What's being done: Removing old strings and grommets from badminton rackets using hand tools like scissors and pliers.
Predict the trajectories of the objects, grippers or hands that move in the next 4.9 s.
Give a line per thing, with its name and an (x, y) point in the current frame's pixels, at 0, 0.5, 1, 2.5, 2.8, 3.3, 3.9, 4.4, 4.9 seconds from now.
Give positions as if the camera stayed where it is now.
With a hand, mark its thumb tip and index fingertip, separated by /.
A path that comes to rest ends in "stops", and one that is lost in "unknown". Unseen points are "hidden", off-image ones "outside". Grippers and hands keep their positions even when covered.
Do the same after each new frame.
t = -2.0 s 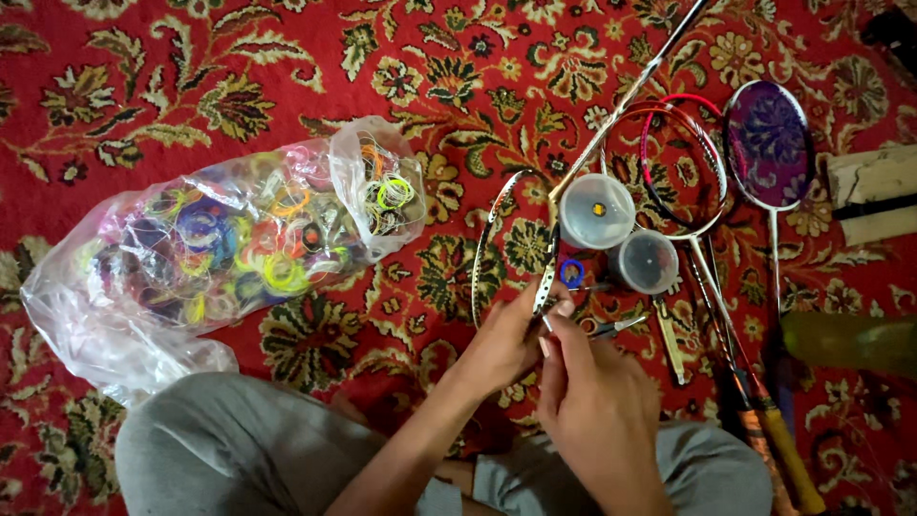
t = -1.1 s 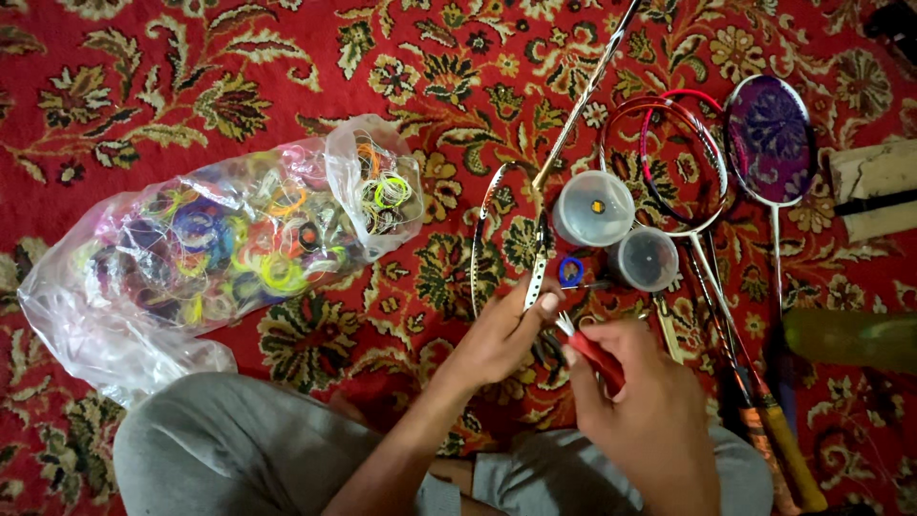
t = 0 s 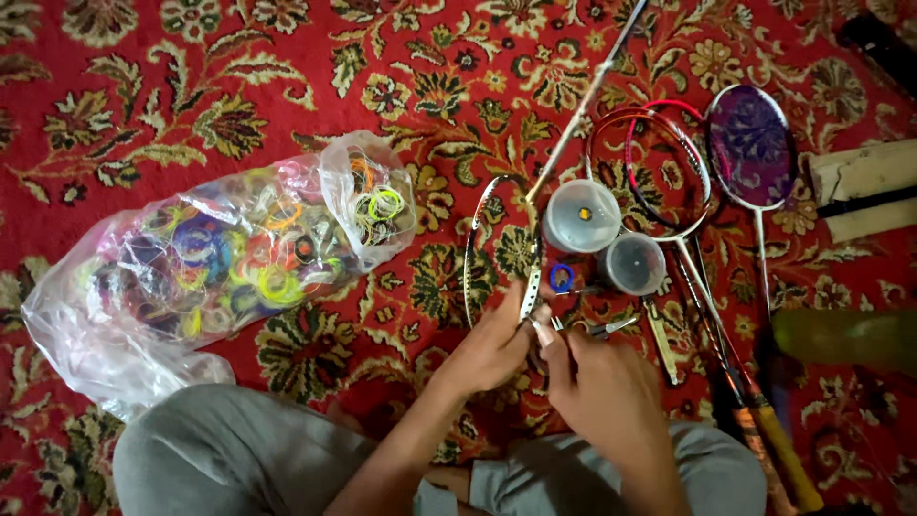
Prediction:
white and black unstrung badminton racket: (529, 201) (544, 204) (523, 186) (517, 181) (517, 181) (519, 183) (517, 175) (507, 171) (510, 171)
red-handled pliers: (562, 335) (566, 342) (554, 342) (563, 343) (558, 341) (539, 338) (570, 339) (553, 335) (550, 334)
right hand: (544, 340)/(575, 372) (567, 346)/(585, 360) (537, 347)/(550, 323) (543, 347)/(554, 325) (539, 349)/(551, 323) (535, 349)/(539, 327) (551, 347)/(571, 326) (539, 344)/(547, 321) (537, 345)/(551, 328)

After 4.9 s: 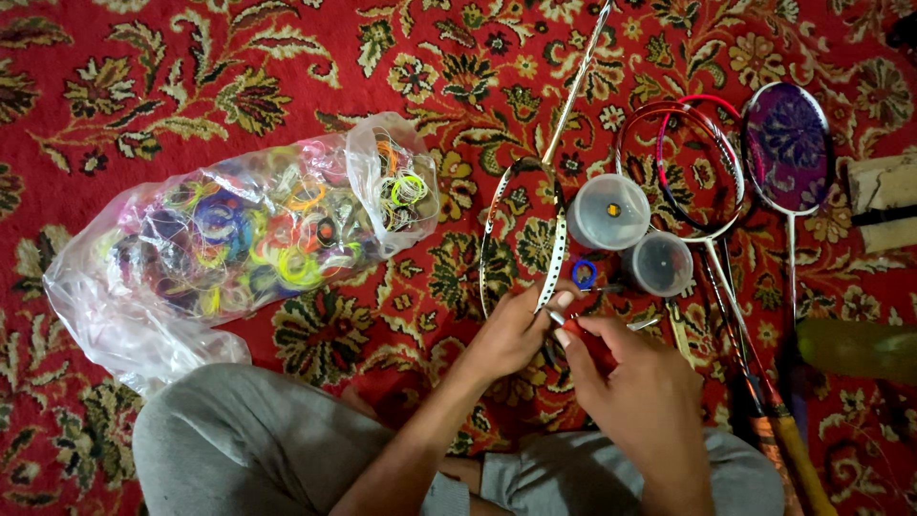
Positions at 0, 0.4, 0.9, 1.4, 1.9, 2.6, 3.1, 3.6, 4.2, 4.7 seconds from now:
white and black unstrung badminton racket: (546, 162) (550, 167) (542, 159) (537, 153) (534, 154) (532, 157) (534, 177) (534, 191) (540, 192) (542, 196)
red-handled pliers: (579, 334) (560, 328) (570, 330) (633, 345) (578, 341) (561, 340) (564, 343) (585, 366) (575, 364) (574, 376)
left hand: (562, 298)/(576, 296) (572, 315)/(582, 296) (555, 297)/(575, 294) (560, 291)/(576, 295) (557, 290)/(569, 290) (564, 300)/(575, 295) (545, 328)/(567, 306) (553, 328)/(565, 326) (554, 329)/(570, 329) (550, 360)/(570, 344)
right hand: (566, 344)/(579, 327) (556, 341)/(563, 321) (562, 337)/(561, 311) (612, 349)/(622, 316) (561, 344)/(574, 326) (543, 342)/(562, 331) (557, 342)/(583, 381) (579, 365)/(565, 348) (563, 372)/(571, 350) (552, 381)/(567, 367)

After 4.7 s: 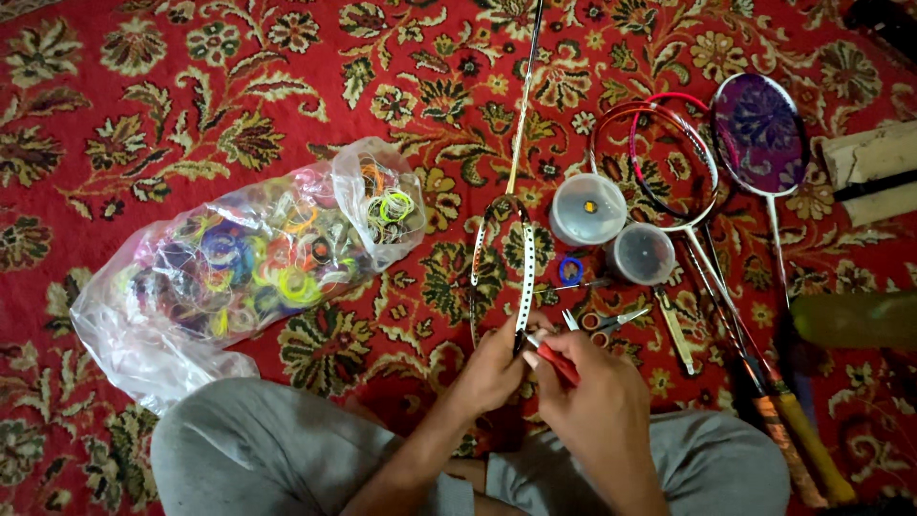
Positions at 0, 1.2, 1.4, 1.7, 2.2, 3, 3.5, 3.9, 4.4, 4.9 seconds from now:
white and black unstrung badminton racket: (510, 193) (495, 186) (496, 185) (500, 187) (506, 187) (503, 186) (498, 183) (487, 180) (497, 181) (498, 185)
red-handled pliers: (555, 358) (544, 354) (532, 349) (533, 352) (556, 358) (530, 353) (540, 349) (541, 354) (524, 352) (529, 350)
left hand: (534, 346)/(550, 330) (526, 316)/(542, 315) (527, 319)/(543, 314) (534, 328)/(544, 318) (530, 327)/(545, 320) (537, 340)/(544, 323) (524, 320)/(541, 315) (518, 312)/(535, 310) (529, 329)/(538, 316) (526, 318)/(539, 317)
right hand: (534, 365)/(548, 351) (530, 361)/(539, 333) (525, 361)/(532, 336) (527, 363)/(529, 336) (542, 370)/(557, 350) (525, 363)/(528, 343) (526, 362)/(531, 330) (528, 361)/(540, 345) (521, 358)/(524, 342) (524, 353)/(524, 335)

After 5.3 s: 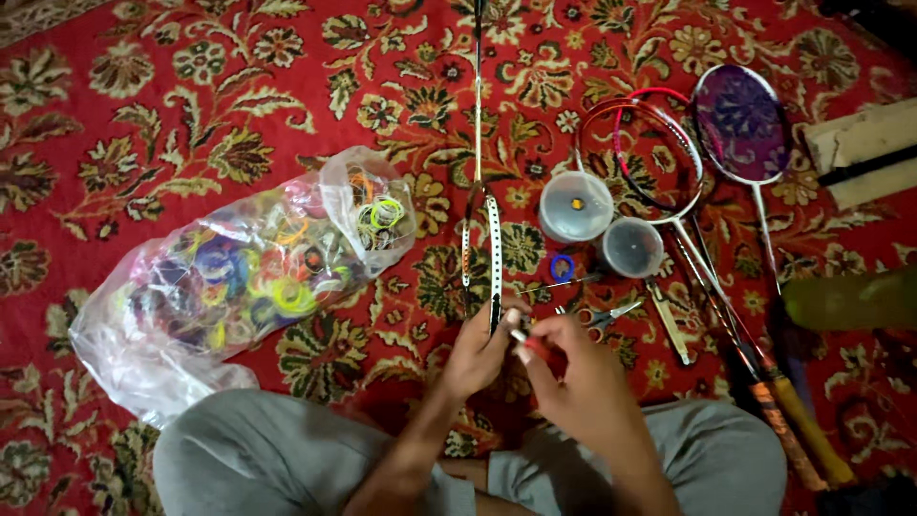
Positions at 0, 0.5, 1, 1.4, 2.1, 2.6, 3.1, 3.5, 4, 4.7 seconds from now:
white and black unstrung badminton racket: (477, 182) (476, 181) (475, 181) (469, 180) (465, 179) (468, 178) (461, 177) (467, 175) (457, 174) (465, 174)
red-handled pliers: (536, 347) (526, 347) (512, 349) (515, 345) (521, 349) (510, 350) (522, 347) (534, 342) (538, 340) (526, 340)
right hand: (527, 354)/(535, 334) (518, 352)/(529, 339) (508, 357)/(509, 340) (504, 354)/(511, 328) (510, 357)/(520, 340) (503, 357)/(509, 343) (514, 352)/(509, 329) (520, 355)/(534, 333) (531, 353)/(542, 335) (517, 347)/(530, 338)

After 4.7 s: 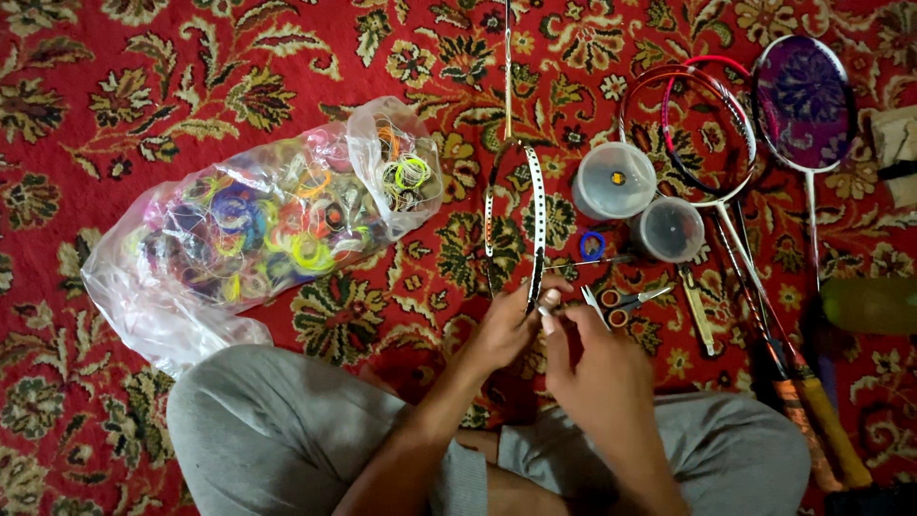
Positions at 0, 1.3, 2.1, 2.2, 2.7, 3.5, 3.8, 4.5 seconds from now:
red-handled pliers: (559, 322) (573, 329) (545, 326) (542, 327) (558, 334) (597, 338) (575, 331) (573, 327)
right hand: (549, 329)/(563, 321) (561, 341)/(579, 318) (540, 334)/(546, 313) (538, 335)/(542, 314) (551, 342)/(547, 313) (577, 346)/(595, 321) (567, 343)/(576, 323) (564, 336)/(578, 324)

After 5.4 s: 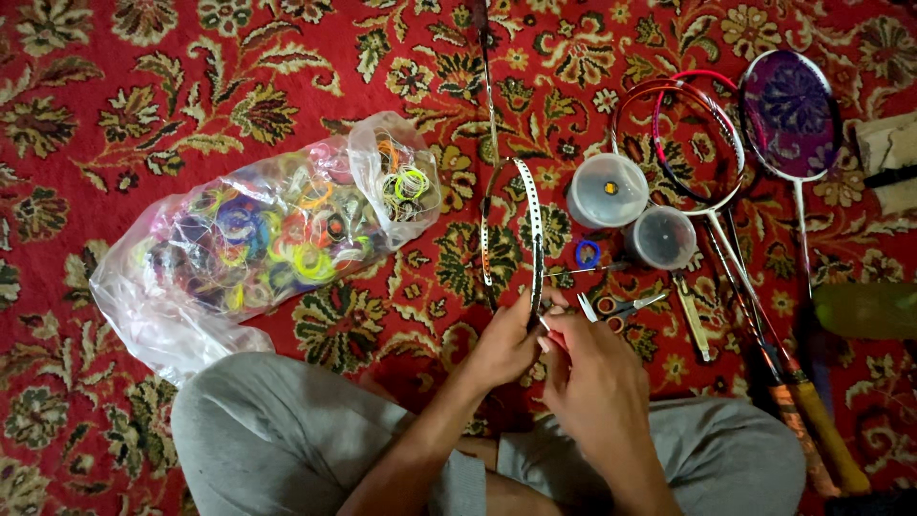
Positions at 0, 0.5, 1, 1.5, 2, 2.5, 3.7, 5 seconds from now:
white and black unstrung badminton racket: (497, 162) (495, 161) (496, 161) (496, 161) (492, 159) (492, 158) (489, 159) (487, 127)
red-handled pliers: (556, 338) (579, 335) (559, 336) (544, 338) (560, 341) (570, 344) (540, 339) (575, 339)
right hand: (548, 349)/(550, 328) (565, 345)/(579, 321) (556, 347)/(565, 330) (538, 344)/(543, 329) (551, 354)/(546, 322) (561, 357)/(577, 341) (540, 348)/(541, 336) (560, 350)/(575, 323)

